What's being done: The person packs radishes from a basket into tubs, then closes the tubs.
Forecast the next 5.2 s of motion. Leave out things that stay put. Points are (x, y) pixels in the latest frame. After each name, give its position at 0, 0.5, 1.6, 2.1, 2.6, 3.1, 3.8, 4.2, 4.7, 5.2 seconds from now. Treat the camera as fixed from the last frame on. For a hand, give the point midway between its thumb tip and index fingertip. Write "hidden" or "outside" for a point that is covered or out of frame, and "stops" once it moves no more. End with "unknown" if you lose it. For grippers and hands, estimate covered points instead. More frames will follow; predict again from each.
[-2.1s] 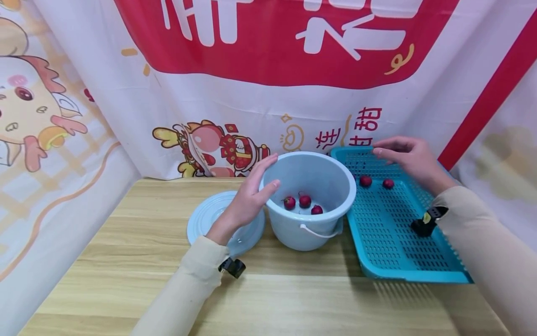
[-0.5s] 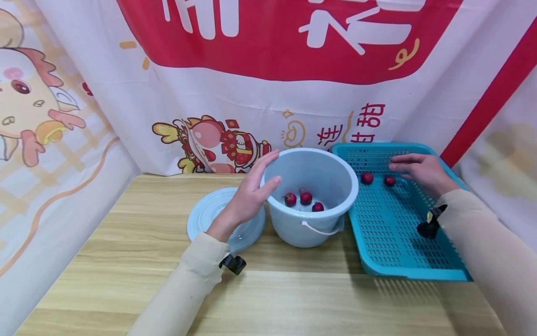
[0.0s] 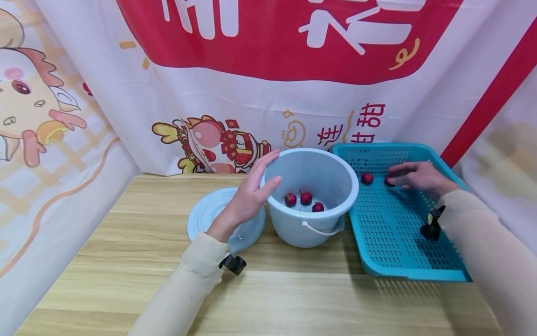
red radish: (389, 181) (387, 184) (375, 163) (369, 150) (346, 150) (316, 165) (309, 171) (308, 173) (319, 197) hidden
right hand: (386, 174) (382, 181) (369, 158) (362, 146) (341, 144) (309, 162) (301, 171) stops

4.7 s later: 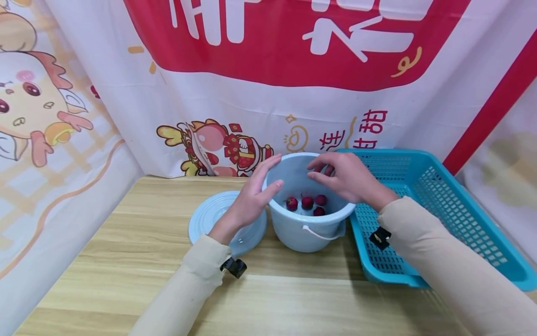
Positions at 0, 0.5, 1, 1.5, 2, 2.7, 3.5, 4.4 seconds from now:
right hand: (304, 173) (305, 173) (317, 160) (346, 146) (372, 140) (371, 156) (365, 175) (365, 180)

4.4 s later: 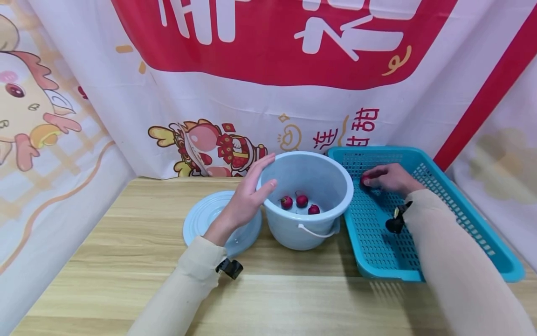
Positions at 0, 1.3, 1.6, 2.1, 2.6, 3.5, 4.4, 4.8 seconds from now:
red radish: (366, 180) (371, 139) (371, 136) (361, 132) (338, 143) (315, 165) (313, 170) (310, 186)
right hand: (359, 178) (366, 130) (367, 126) (360, 126) (336, 137) (311, 161) (308, 167) (308, 168)

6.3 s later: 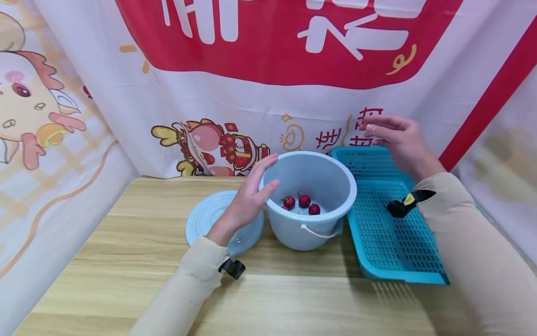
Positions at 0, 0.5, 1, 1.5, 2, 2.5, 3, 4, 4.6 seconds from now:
red radish with root: hidden hidden hidden hidden hidden hidden hidden (362, 142) (362, 128)
right hand: (362, 122) (372, 123) (359, 132) (355, 151) (349, 167) (347, 176) (347, 174) (359, 138) (358, 124)

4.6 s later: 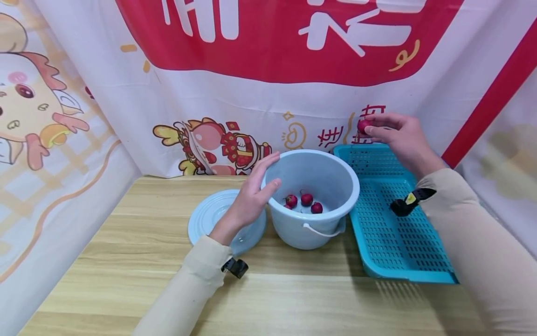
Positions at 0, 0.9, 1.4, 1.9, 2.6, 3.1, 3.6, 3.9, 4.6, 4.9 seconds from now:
red radish with root: (364, 126) (357, 125) (341, 137) (327, 152) (320, 163) (317, 169) hidden hidden hidden hidden
right hand: (361, 121) (356, 121) (340, 133) (325, 149) (316, 161) (313, 168) (313, 169) (313, 168) (312, 161) (305, 152)

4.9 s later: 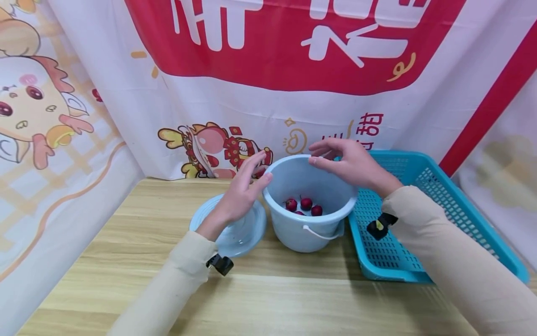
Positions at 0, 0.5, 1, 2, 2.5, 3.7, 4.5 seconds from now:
light blue round tub lid: (227, 226) (227, 226) (227, 226) (227, 226) (226, 225) (216, 222) (211, 217)
left hand: (265, 162) (239, 155) (191, 154) (180, 188) (178, 199) stops
right hand: (305, 157) (275, 133) (242, 136) (221, 182) (227, 191) (229, 195) (233, 195)

